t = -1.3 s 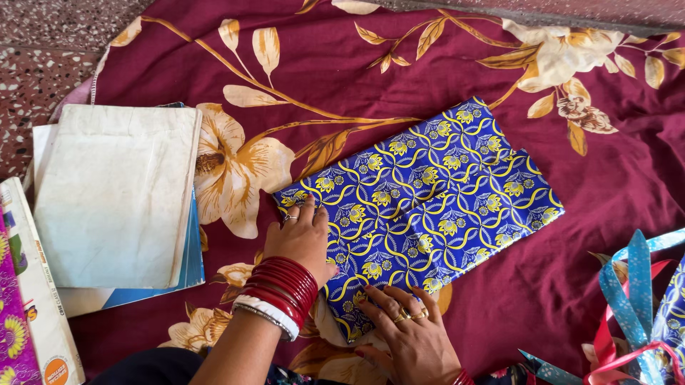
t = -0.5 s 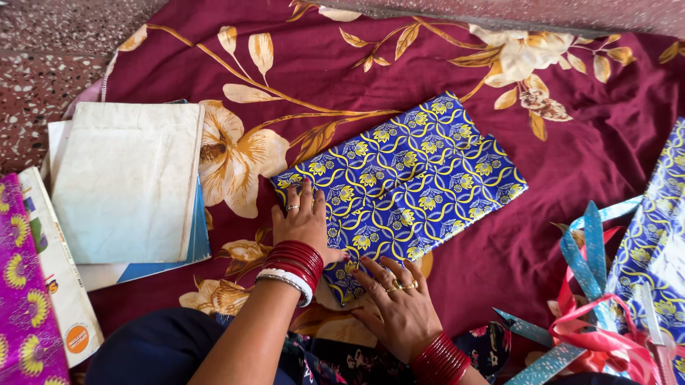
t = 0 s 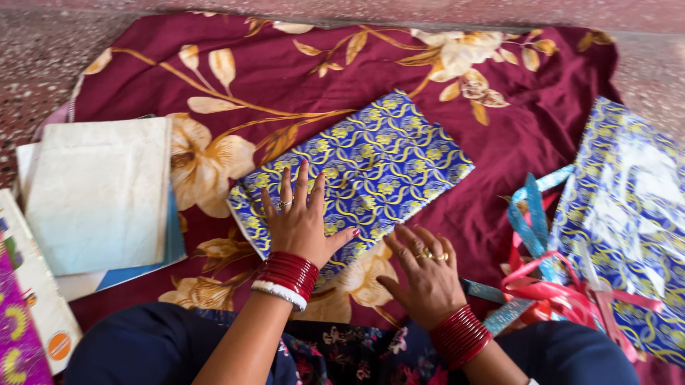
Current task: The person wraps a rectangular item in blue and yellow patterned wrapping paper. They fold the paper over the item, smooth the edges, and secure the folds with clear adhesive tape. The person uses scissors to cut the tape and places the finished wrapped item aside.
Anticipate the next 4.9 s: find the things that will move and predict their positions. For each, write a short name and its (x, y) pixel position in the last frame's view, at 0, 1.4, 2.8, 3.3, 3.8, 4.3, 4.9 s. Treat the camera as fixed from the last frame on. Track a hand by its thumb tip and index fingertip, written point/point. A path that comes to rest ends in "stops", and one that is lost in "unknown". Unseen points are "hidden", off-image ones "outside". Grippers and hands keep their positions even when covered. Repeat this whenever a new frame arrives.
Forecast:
red-handled knife: hidden (615, 281) (531, 375) (465, 376) (468, 375) outside (450, 384)
left hand: (355, 233)/(319, 172) (533, 297)/(534, 259) outside/(496, 370) outside outside outside outside
right hand: (380, 278)/(388, 236) (620, 310)/(634, 290) outside outside outside outside outside

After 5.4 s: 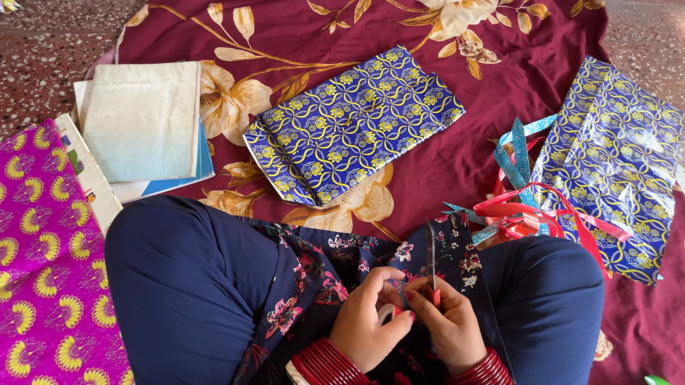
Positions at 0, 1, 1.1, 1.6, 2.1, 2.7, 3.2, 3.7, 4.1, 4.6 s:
red-handled knife: (435, 278) (425, 228) (426, 215) (425, 171) (453, 154) (434, 169) (450, 174) (454, 165) (469, 164) (441, 202)
small clear tape roll with red core: (389, 313) (399, 242) (400, 228) hidden hidden hidden hidden hidden (401, 225) (398, 225)
left hand: (409, 314)/(400, 279) (398, 225)/(403, 227) (398, 209)/(401, 211) (398, 191)/(400, 178) (419, 164)/(414, 149) (423, 180)/(419, 164) (418, 183)/(416, 160) (422, 187)/(424, 156) (418, 181)/(416, 155) (418, 178)/(419, 160)
right hand: (414, 295)/(408, 290) (416, 242)/(409, 231) (417, 230)/(409, 217) (407, 191)/(404, 189) (432, 164)/(431, 157) (442, 186)/(440, 167) (431, 185)/(443, 180) (435, 183)/(436, 176) (474, 182)/(455, 174) (455, 210)/(442, 207)

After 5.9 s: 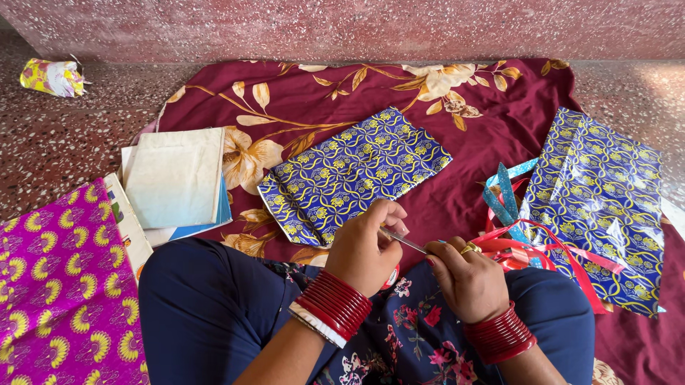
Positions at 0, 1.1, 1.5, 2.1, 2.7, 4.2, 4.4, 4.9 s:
red-handled knife: (417, 248) (409, 243) (400, 245) (392, 247) (450, 175) (413, 241) (397, 250) (431, 234)
small clear tape roll with red core: (391, 277) hidden hidden hidden (321, 244) (381, 287) stops
left hand: (398, 240)/(400, 217) (389, 226)/(387, 209) (376, 229)/(375, 212) (370, 232)/(366, 222) (317, 199)/(309, 167) (385, 256)/(388, 237) (388, 258)/(392, 245) (383, 253)/(387, 243)
right hand: (430, 257)/(429, 248) (418, 250)/(421, 242) (405, 252)/(409, 246) (398, 253)/(403, 249) (457, 186)/(453, 186) (395, 251)/(399, 236) (398, 254)/(400, 234) (411, 245)/(424, 231)

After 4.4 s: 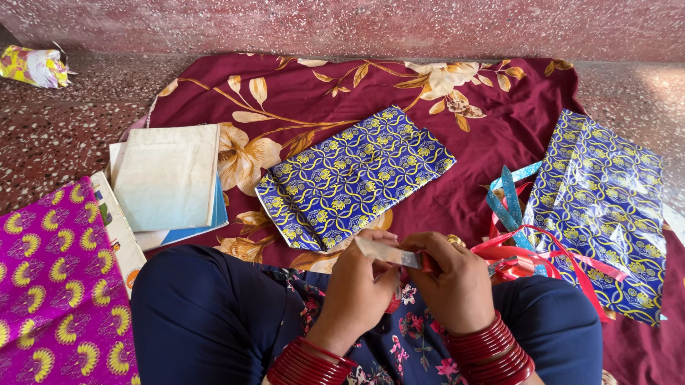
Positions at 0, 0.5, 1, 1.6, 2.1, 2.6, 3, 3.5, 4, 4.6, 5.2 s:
red-handled knife: (407, 259) (441, 241) (419, 272) (421, 257) (412, 248) (407, 243) (405, 242) (431, 212) (437, 219) (444, 229) (444, 229)
small clear tape roll with red core: (393, 301) (393, 298) (397, 292) (391, 291) (387, 279) (384, 275) (380, 283) (385, 290) (383, 261) (378, 255) (432, 230)
left hand: (396, 267)/(401, 253) (392, 261)/(396, 251) (392, 272)/(398, 256) (398, 259)/(401, 244) (391, 235)/(393, 233) (383, 234)/(385, 234) (376, 231)/(380, 230) (384, 254)/(390, 216) (383, 220)/(389, 200) (383, 225)/(389, 206) (423, 224)/(409, 193)
right hand: (408, 263)/(410, 242) (421, 252)/(434, 237) (429, 283)/(433, 271) (430, 267)/(444, 261) (413, 252)/(434, 248) (405, 246)/(426, 244) (421, 246)/(436, 242) (442, 224)/(452, 228) (418, 211)/(411, 203) (400, 213)/(392, 213) (443, 232)/(449, 211)

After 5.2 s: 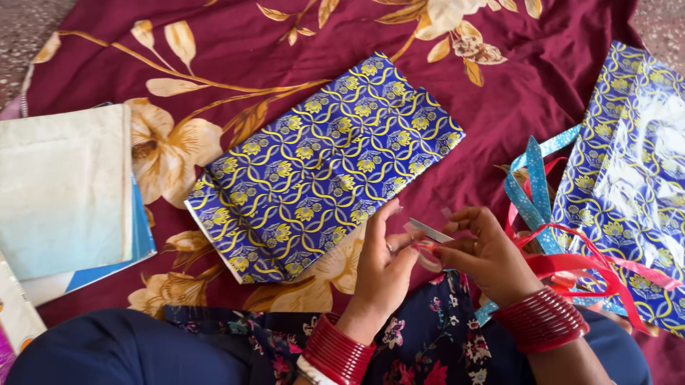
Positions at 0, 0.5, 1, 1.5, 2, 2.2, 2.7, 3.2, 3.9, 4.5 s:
folded blue and yellow wrapping paper packet: (324, 168) (324, 168) (342, 174) (334, 162) (344, 162) (347, 163) (353, 164) (354, 160) (348, 163) (344, 164)
small clear tape roll with red core: (428, 256) (456, 238) (439, 245) (420, 252) stops
left hand: (416, 246)/(397, 202) (366, 228)/(365, 205) (192, 219)/(177, 225) (199, 196)/(181, 214) (210, 197)/(207, 206) (213, 189)/(213, 197) (228, 175)/(227, 184) (236, 170)/(234, 178) (248, 212)/(225, 184) (254, 201)/(225, 175)
right hand: (443, 252)/(450, 220) (452, 238)/(473, 209) (398, 222)/(408, 198) (265, 291)/(269, 261) (263, 285)/(262, 269) (278, 271)/(287, 257) (294, 256)/(311, 243) (293, 250)/(311, 231) (291, 252)/(306, 233) (282, 238)/(297, 218)

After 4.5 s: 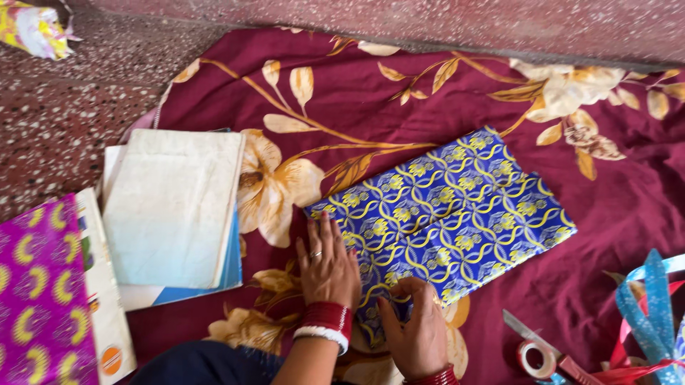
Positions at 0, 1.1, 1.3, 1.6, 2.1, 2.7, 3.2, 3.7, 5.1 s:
left hand: (351, 250)/(330, 218) (364, 249)/(346, 212) (365, 248)/(347, 210) (365, 247)/(347, 212) (364, 247)/(345, 211) (354, 272)/(339, 224) (353, 283)/(343, 239) (346, 272)/(342, 235) (455, 308)/(448, 303)
right hand: (382, 300)/(402, 285) (504, 166)/(526, 153) (507, 173)/(530, 154) (512, 168)/(542, 147) (377, 301)/(390, 278) (372, 313)/(380, 286) (374, 306)/(383, 280) (380, 234)/(376, 235) (484, 320)/(466, 305)

